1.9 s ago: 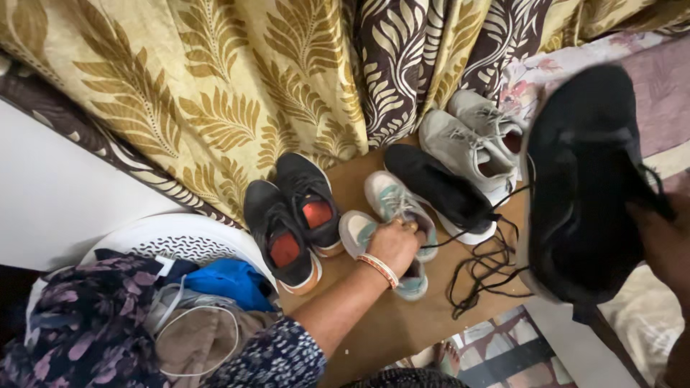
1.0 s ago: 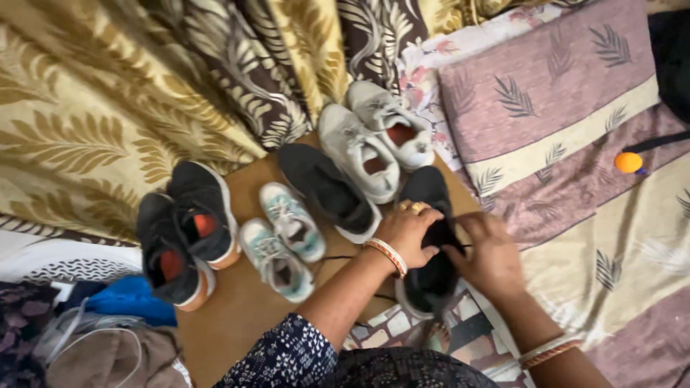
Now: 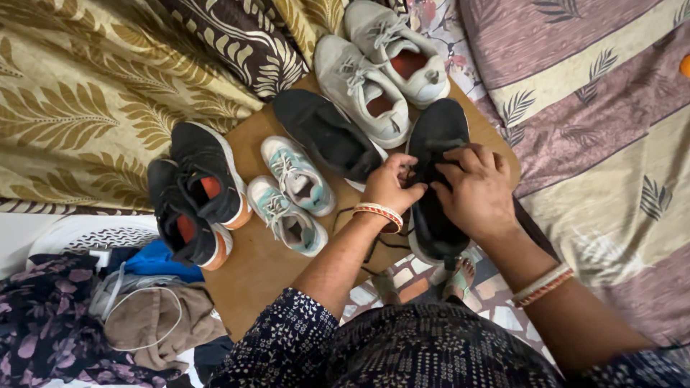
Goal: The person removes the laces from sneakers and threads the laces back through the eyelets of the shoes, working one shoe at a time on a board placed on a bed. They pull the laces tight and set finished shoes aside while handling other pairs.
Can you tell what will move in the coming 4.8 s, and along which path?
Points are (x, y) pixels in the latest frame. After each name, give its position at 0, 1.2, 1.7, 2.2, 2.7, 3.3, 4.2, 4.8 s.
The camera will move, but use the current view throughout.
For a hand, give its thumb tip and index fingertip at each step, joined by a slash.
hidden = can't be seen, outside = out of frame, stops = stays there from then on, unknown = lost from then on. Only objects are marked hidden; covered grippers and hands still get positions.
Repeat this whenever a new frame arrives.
black sneaker with white sole: (439, 183) (445, 185) (440, 182) (439, 180) (436, 179) (438, 180) (437, 179) (461, 177)
black shoelace: (429, 164) (493, 159) (438, 174) (500, 169) (498, 147) (497, 169) (447, 163) (464, 135)
left hand: (424, 187)/(413, 161) (417, 180)/(409, 179) (436, 182)/(423, 176) (421, 176)/(414, 170) (422, 174)/(414, 168) (426, 175)/(415, 164) (471, 198)/(437, 187) (450, 186)/(443, 174)
right hand: (436, 187)/(440, 168) (530, 145)/(538, 146) (443, 179)/(442, 170) (537, 161)/(550, 150) (429, 176)/(433, 166) (518, 142)/(526, 131) (444, 159)/(449, 158) (481, 118)/(483, 112)

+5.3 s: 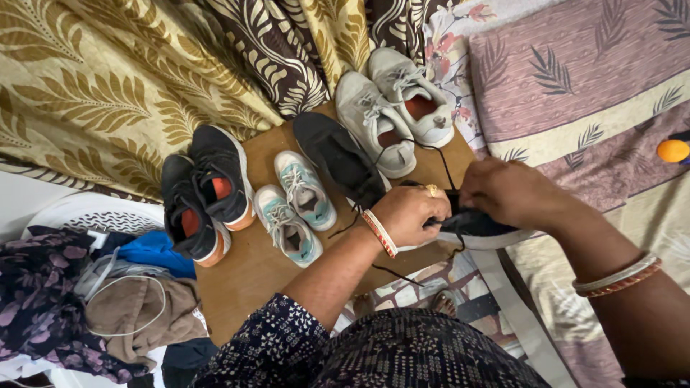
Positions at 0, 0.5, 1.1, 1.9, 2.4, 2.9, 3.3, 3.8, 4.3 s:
black sneaker with white sole: (458, 219) (439, 219) (447, 211) (443, 214) (442, 226) (436, 221) (429, 219) (426, 224) (427, 215)
black shoelace: (448, 185) (440, 190) (464, 171) (459, 174) (442, 168) (470, 170) (463, 165) (467, 166) (448, 184)
left hand: (436, 228)/(438, 219) (434, 226)/(435, 218) (428, 223)/(428, 215) (426, 227)/(429, 216) (426, 235)/(433, 227) (433, 235)/(435, 226) (429, 216)/(422, 206) (419, 200)/(413, 197) (423, 201)/(415, 198)
right hand: (473, 203)/(468, 202) (464, 210)/(451, 201) (503, 136)/(491, 138) (480, 153)/(469, 150) (452, 223)/(440, 216) (500, 142)/(506, 144) (470, 192)/(474, 183) (438, 209)/(446, 206) (458, 195)/(456, 170)

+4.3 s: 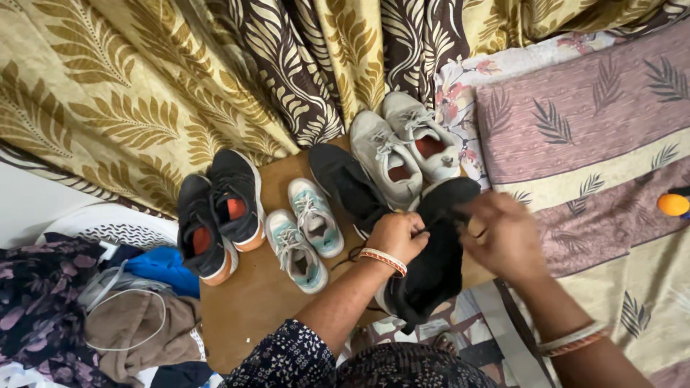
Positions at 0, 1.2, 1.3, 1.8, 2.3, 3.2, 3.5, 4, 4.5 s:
black shoelace: (453, 221) (472, 206) (483, 207) (474, 202) (502, 211) (469, 214) (477, 211) (471, 205) (442, 228)
left hand: (427, 236)/(420, 233) (420, 226)/(412, 225) (418, 229)/(411, 227) (426, 232)/(418, 232) (433, 233)/(425, 231) (424, 230)/(416, 229) (415, 234)/(409, 225) (423, 232)/(415, 226) (414, 226)/(406, 225)
right hand: (463, 232)/(461, 208) (491, 208)/(495, 205) (516, 200)/(524, 201) (431, 228)/(434, 218) (442, 236)/(445, 232) (437, 252)/(440, 248) (494, 210)/(496, 202) (430, 231)/(434, 226) (455, 252)/(455, 238)

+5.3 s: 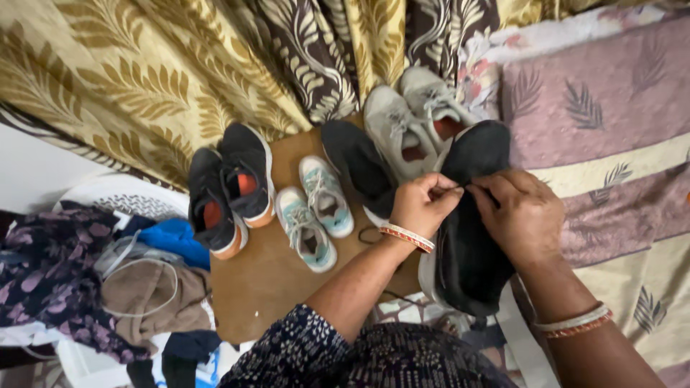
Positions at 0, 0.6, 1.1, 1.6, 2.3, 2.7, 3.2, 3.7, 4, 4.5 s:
black sneaker with white sole: (470, 219) (445, 131) (438, 110) (432, 104) (408, 99) (482, 129) (404, 98) (484, 141) (471, 167) (449, 211)
black shoelace: (466, 188) (490, 123) (487, 118) (494, 110) (509, 144) (467, 100) (500, 133) (513, 166) (521, 146) (653, 33)
left hand: (460, 191)/(456, 190) (425, 106)/(421, 108) (421, 88)/(417, 89) (417, 80)/(415, 81) (385, 79)/(381, 81) (460, 111)/(455, 108) (376, 84)/(374, 86) (448, 119)/(446, 114) (447, 144)/(444, 141) (432, 186)/(431, 180)
right hand: (473, 186)/(481, 182) (482, 139)/(495, 124) (468, 135)/(479, 125) (475, 128)/(487, 125) (549, 153)/(561, 143) (479, 105)/(493, 97) (543, 157)/(555, 151) (528, 138)/(534, 117) (541, 141)/(542, 135) outside

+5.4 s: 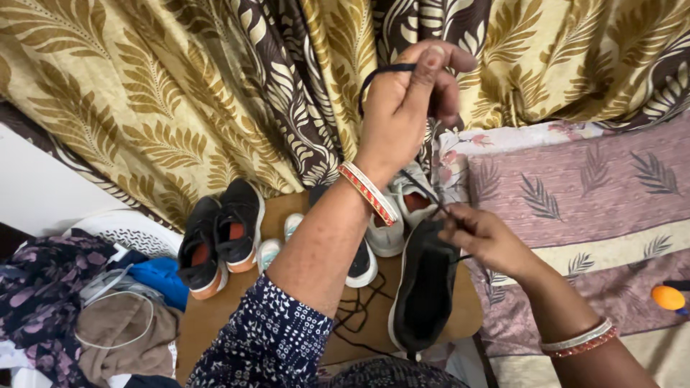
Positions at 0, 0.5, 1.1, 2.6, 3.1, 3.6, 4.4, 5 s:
black sneaker with white sole: (425, 286) (426, 277) (426, 277) (426, 277) (426, 277) (426, 277) (451, 287) (458, 285)
black sneaker with white sole: (347, 239) (347, 239) (347, 239) (345, 236) (353, 200) (375, 204) (385, 243) (382, 276)
black shoelace: (426, 189) (349, 209) (325, 305) (322, 322) stops
small white and teal sneaker: (268, 255) (268, 255) (268, 255) (291, 282) (318, 238) (312, 229) stops
small white and teal sneaker: (293, 228) (293, 228) (293, 228) (314, 250) (343, 216) (336, 208) stops
left hand: (436, 60)/(468, 79) (390, 264)/(393, 259) (334, 304)/(333, 301) (324, 271)/(337, 261) (346, 233)/(353, 227) (385, 219)/(378, 216) (368, 254)/(360, 232) (363, 300)/(354, 268)
right hand: (448, 231)/(440, 222) (424, 171)/(422, 182) (364, 296)/(366, 289) (378, 284)/(378, 259) (390, 265)/(394, 238) (390, 273)/(391, 248) (481, 296)/(486, 281) (477, 280)/(494, 257)

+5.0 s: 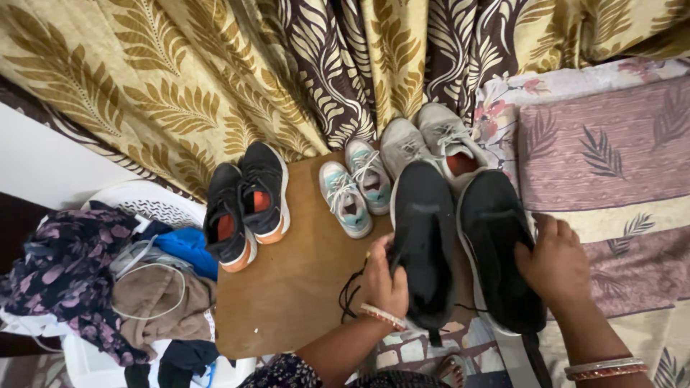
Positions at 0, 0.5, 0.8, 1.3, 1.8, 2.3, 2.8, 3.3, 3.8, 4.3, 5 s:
black sneaker with orange heel: (263, 192) (263, 192) (263, 192) (278, 187) (322, 254) (339, 277) (336, 281) (331, 282) (335, 283) (333, 283) (347, 275)
left hand: (398, 268)/(388, 235) (407, 278)/(382, 244) (365, 244)/(355, 225) (303, 220)/(301, 211) (358, 267)/(353, 265) (355, 265)/(351, 253) (347, 255)/(344, 247) (351, 256)/(352, 252) (357, 249)/(362, 249) (363, 258)/(366, 252) (357, 260)/(358, 255)
right hand: (520, 243)/(539, 219) (446, 244)/(445, 219) (416, 219)/(412, 201) (343, 227)/(341, 215) (376, 267)/(390, 248) (392, 291)/(397, 270) (379, 286)/(384, 268) (359, 278)/(369, 260) (364, 265)/(369, 257) (370, 261)/(374, 259) (471, 205)/(464, 210)

